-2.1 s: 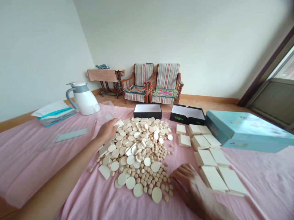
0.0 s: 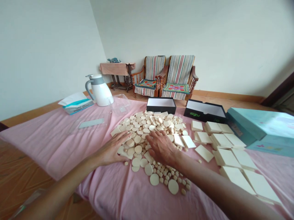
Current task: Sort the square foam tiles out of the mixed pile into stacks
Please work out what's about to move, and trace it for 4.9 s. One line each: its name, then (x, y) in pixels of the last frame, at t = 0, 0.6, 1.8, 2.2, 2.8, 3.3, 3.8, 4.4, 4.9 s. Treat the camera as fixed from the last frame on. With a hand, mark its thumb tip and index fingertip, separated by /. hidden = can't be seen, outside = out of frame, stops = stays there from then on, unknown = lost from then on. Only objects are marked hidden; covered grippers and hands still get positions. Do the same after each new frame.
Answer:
cream square foam tile: (189, 142) (189, 142) (189, 142) (189, 142) (189, 142) hidden hidden (199, 145) (199, 145)
cream square foam tile: hidden (175, 129) (189, 130) stops
cream square foam tile: (123, 152) (126, 138) (132, 132) (132, 132) (166, 133) (172, 142) stops
left hand: (128, 159)/(132, 135) (130, 144)/(134, 133) (135, 135)/(136, 127) (137, 134)/(137, 126) (166, 138)/(169, 128) (208, 216)/(212, 192) (185, 175)/(187, 171) (162, 145)/(163, 148) (184, 214)/(191, 193)
right hand: (149, 149)/(148, 142) (180, 127)/(177, 126) (149, 159)/(146, 158) (150, 160)/(143, 147) (187, 145)/(188, 140) (180, 145)/(176, 133) (186, 138)/(185, 130) (199, 164)/(195, 159) (185, 156)/(180, 141)

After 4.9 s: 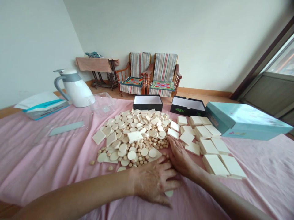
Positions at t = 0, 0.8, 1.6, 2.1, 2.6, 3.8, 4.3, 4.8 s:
cream square foam tile: (175, 126) (175, 126) (172, 133) (171, 138) hidden (176, 143) (176, 143) (178, 145)
left hand: (174, 208)/(180, 186) (163, 179)/(163, 172) (156, 153)/(154, 150) (162, 147)/(163, 140) (177, 128)/(177, 127) (174, 132)/(175, 134) (169, 130)/(171, 131) (177, 156)/(175, 144)
right hand: (173, 151)/(168, 137) (144, 140)/(142, 126) (164, 131)/(167, 116) (180, 147)/(175, 147) (170, 148)/(166, 140) (175, 160)/(169, 154) (180, 159)/(176, 160) (180, 152)/(178, 141)

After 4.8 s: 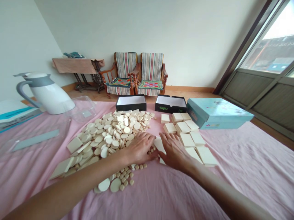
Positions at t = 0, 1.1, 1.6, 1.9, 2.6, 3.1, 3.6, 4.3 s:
cream square foam tile: hidden (166, 159) (169, 154) (170, 151) (172, 144) stops
cream square foam tile: (159, 144) (159, 137) stops
cream square foam tile: hidden hidden (133, 113) (134, 112) (147, 114) (158, 130) stops
cream square foam tile: hidden hidden hidden hidden hidden hidden (128, 114) (150, 116)
left hand: (158, 155)/(156, 144) (155, 155)/(152, 158) (129, 143)/(132, 144) (118, 140)/(122, 139) (118, 144)/(123, 143) (121, 149)/(126, 149) (118, 151)/(124, 150) (123, 152)/(127, 153)
right hand: (161, 151)/(159, 140) (169, 164)/(165, 157) (148, 128)/(146, 124) (140, 112)/(139, 112) (150, 112)/(149, 113) (159, 121)/(154, 121) (128, 112)/(133, 111) (154, 115)/(154, 117)

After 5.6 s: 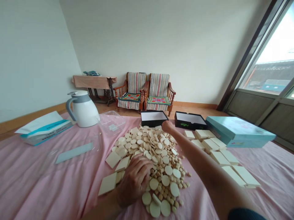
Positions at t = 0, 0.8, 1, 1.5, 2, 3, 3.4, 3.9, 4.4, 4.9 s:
cream square foam tile: (108, 183) (108, 183) (108, 183) (108, 183) (108, 183) (108, 183) (103, 187) (129, 168) (197, 177) (197, 177)
cream square foam tile: (123, 164) (123, 164) (123, 164) (123, 164) (123, 164) (109, 184) (121, 175) (137, 164) (202, 165) (202, 168)
cream square foam tile: (158, 128) (158, 124) (173, 127) (185, 147) stops
left hand: (147, 171)/(156, 168) (148, 171)/(156, 170) (148, 171)/(155, 170) (148, 168)/(155, 167) (110, 146)/(113, 142) (90, 154)/(94, 152) (90, 154)/(93, 151) (91, 153)/(94, 151) (104, 155)/(108, 152) (116, 161)/(114, 151)
right hand: (164, 129)/(163, 128) (159, 120)/(161, 119) (174, 125)/(174, 125) (188, 147)/(186, 148) (134, 180)/(131, 174) (121, 182)/(114, 180) (96, 201)/(108, 176) (136, 176)/(134, 155) (198, 169)/(197, 156) (208, 161)/(204, 158)

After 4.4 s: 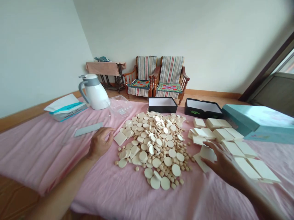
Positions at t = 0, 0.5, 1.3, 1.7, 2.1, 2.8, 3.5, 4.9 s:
cream square foam tile: (120, 139) (119, 136) (214, 152) (211, 159) stops
cream square foam tile: (208, 153) (208, 155) (211, 165) (211, 165) (211, 165) (211, 165) (211, 165) hidden
cream square foam tile: hidden hidden hidden (125, 127) (129, 131) (161, 129) (210, 148) (207, 148)
left hand: (111, 133)/(115, 131) (122, 140)/(121, 131) (206, 153)/(211, 143) (131, 132)/(131, 124) (132, 137)/(131, 129) (164, 136)/(164, 124) (157, 134)/(159, 131) (138, 164)/(138, 156)
right hand: (203, 156)/(204, 143) (216, 150)/(212, 146) (230, 149)/(225, 146) (222, 152)/(219, 147) (218, 152)/(217, 148) (222, 151)/(218, 148) (219, 151)/(215, 149) (156, 165)/(151, 156)

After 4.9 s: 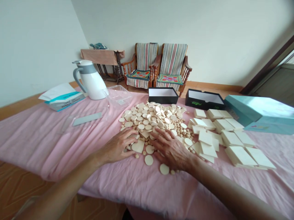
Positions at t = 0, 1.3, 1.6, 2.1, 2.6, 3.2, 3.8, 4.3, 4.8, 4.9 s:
cream square foam tile: (138, 147) (154, 128) (176, 136) (203, 138) (209, 140) stops
left hand: (137, 152)/(137, 145) (156, 125)/(159, 130) (169, 139)/(169, 138) (160, 139)/(162, 138) (126, 115)/(125, 107) (115, 116)/(113, 114) (139, 108)/(135, 108) (141, 108)/(138, 111) unknown
right hand: (155, 153)/(150, 144) (165, 144)/(164, 122) (178, 144)/(176, 122) (193, 136)/(194, 124) (177, 139)/(173, 134) (178, 140)/(174, 139) stops

